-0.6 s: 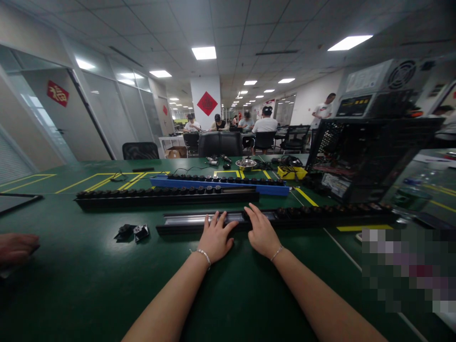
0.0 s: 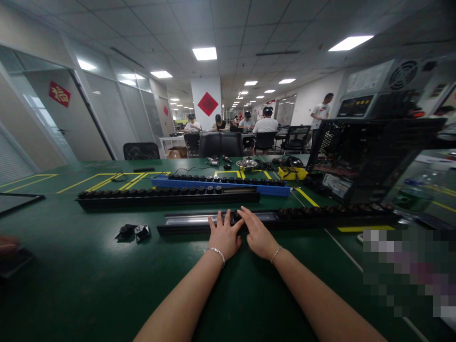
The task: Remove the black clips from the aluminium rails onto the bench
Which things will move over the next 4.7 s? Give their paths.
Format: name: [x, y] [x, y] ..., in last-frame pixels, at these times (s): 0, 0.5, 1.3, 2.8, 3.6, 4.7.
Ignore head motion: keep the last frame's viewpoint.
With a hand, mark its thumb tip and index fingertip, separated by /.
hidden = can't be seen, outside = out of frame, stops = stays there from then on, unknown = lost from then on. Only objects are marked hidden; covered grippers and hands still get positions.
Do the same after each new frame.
black plastic clip: [236, 216] [236, 215] [232, 215] [213, 215] [199, 216] [178, 217]
left hand: [240, 239]/[243, 218] [240, 236]/[244, 217] [235, 234]/[239, 217] [216, 233]/[220, 217] [211, 227]/[207, 218] [191, 222]/[187, 220]
right hand: [252, 235]/[237, 212] [258, 232]/[249, 213] stops

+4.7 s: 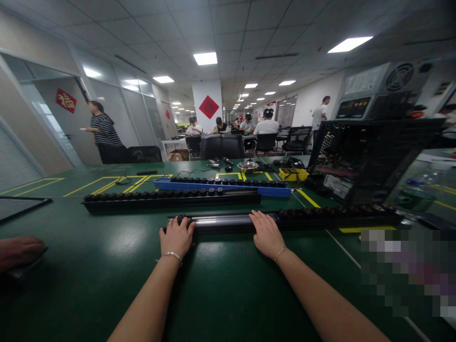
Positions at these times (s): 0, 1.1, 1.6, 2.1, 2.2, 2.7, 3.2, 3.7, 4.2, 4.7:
black plastic clip: [181, 219] [165, 219] [158, 219] [130, 233] [126, 236] [126, 243] stops
black plastic clip: hidden hidden hidden hidden hidden hidden hidden [269, 218] [259, 217] [255, 217]
left hand: [194, 223]/[189, 221] [173, 220]/[172, 222] [164, 222]/[166, 218] [141, 230]/[137, 233] [137, 230]/[133, 235] [204, 223]/[204, 213] [213, 232]/[213, 220] [212, 232]/[214, 221] [212, 232]/[214, 220] [214, 236]/[217, 219]
right hand: [259, 233]/[249, 216] [259, 233]/[249, 215] [259, 233]/[250, 216] [260, 233]/[250, 216] [260, 233]/[250, 216] [262, 227]/[253, 214] [271, 218]/[274, 214] [268, 219]/[268, 211] [258, 223]/[255, 213] [257, 222]/[257, 212]

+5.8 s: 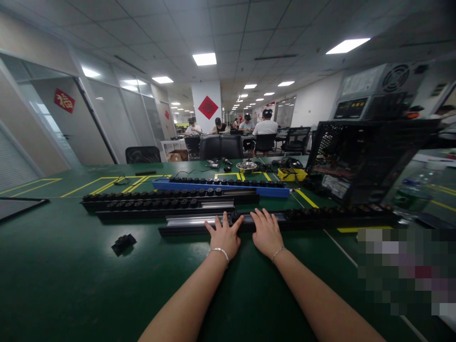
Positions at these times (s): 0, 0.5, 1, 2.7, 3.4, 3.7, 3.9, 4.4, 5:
black plastic clip: [234, 218] [233, 217] [220, 217] [183, 219] [165, 221] [161, 221] [157, 220] [140, 231] [138, 234]
left hand: [239, 238]/[242, 217] [235, 237]/[239, 218] [223, 235]/[227, 218] [187, 233]/[189, 220] [168, 234]/[172, 221] [164, 233]/[168, 221] [162, 232]/[164, 221] [152, 234]/[145, 231] [200, 235]/[200, 221]

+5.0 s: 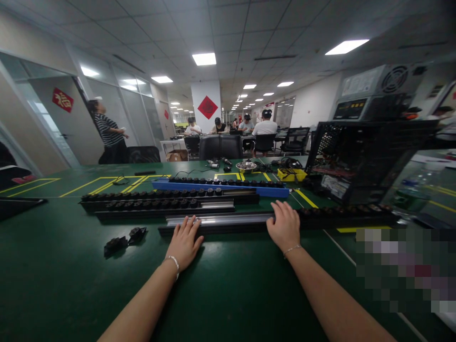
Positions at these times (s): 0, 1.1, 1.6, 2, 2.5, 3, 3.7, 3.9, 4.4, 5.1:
black plastic clip: hidden [276, 216] [273, 216] [261, 216] [257, 217] [246, 217] [237, 217] [237, 217] [236, 217] [225, 218]
left hand: [200, 235]/[200, 221] [194, 238]/[196, 222] [193, 238]/[197, 222] [192, 239]/[196, 222] [193, 238]/[198, 222] [210, 238]/[218, 223] [235, 234]/[245, 222] [236, 231]/[246, 218] [235, 231]/[243, 220] [226, 229]/[232, 221]
right hand: [273, 219]/[272, 205] [275, 216]/[275, 209] [272, 217]/[272, 209] [262, 220]/[260, 210] [258, 223]/[256, 212] [250, 226]/[248, 215] [251, 233]/[239, 217] [255, 232]/[245, 214] [260, 231]/[254, 213] [261, 231]/[254, 213]

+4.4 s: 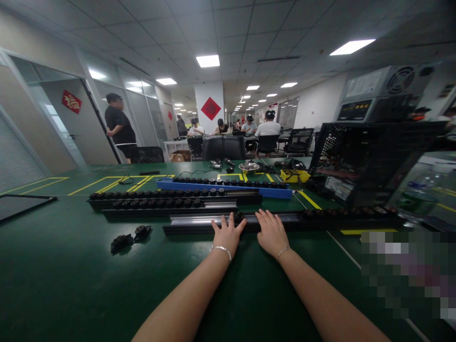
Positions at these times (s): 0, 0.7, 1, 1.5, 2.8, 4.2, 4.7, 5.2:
black plastic clip: [239, 218] [228, 218] [223, 218] [205, 218] [173, 219] [160, 221] [141, 227] [142, 230]
left hand: [238, 231]/[245, 220] [229, 229]/[234, 221] [224, 228]/[229, 221] [201, 230]/[211, 221] [168, 234]/[178, 222] [163, 231]/[166, 221] [148, 232]/[146, 229] [207, 230]/[207, 218]
right hand: [263, 231]/[256, 214] [263, 231]/[256, 214] [263, 231]/[256, 214] [263, 231]/[256, 214] [263, 231]/[256, 214] [264, 231]/[256, 214] [264, 231]/[257, 214] [266, 222]/[264, 211]

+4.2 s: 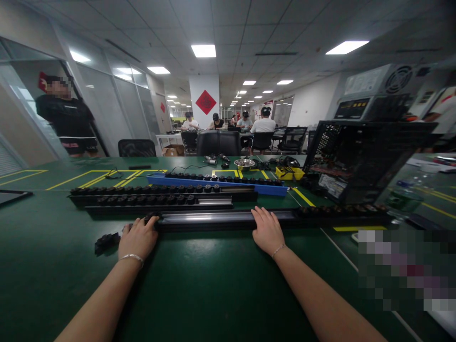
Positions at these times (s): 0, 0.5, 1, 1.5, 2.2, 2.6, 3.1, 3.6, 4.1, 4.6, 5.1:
black plastic clip: [150, 219] [129, 226] stops
black plastic clip: hidden hidden hidden hidden hidden [278, 213] [274, 212] [267, 213] [256, 214] [247, 214] [240, 214]
left hand: [154, 229]/[158, 218] [137, 231]/[135, 227] [201, 228]/[201, 216] [215, 233]/[214, 217] [212, 235]/[215, 218] [212, 235]/[214, 218] [212, 235]/[214, 218] [212, 235]/[215, 218] [212, 235]/[214, 218] [212, 235]/[214, 218] [217, 236]/[228, 220]
right hand: [259, 228]/[252, 211] [259, 228]/[252, 211] [261, 220]/[260, 208] [282, 214]/[288, 205] [281, 214]/[285, 205] [279, 214]/[279, 207] [276, 215]/[274, 208] [272, 219]/[267, 209] [267, 221]/[261, 211] [259, 225]/[250, 213] [254, 229]/[241, 216]

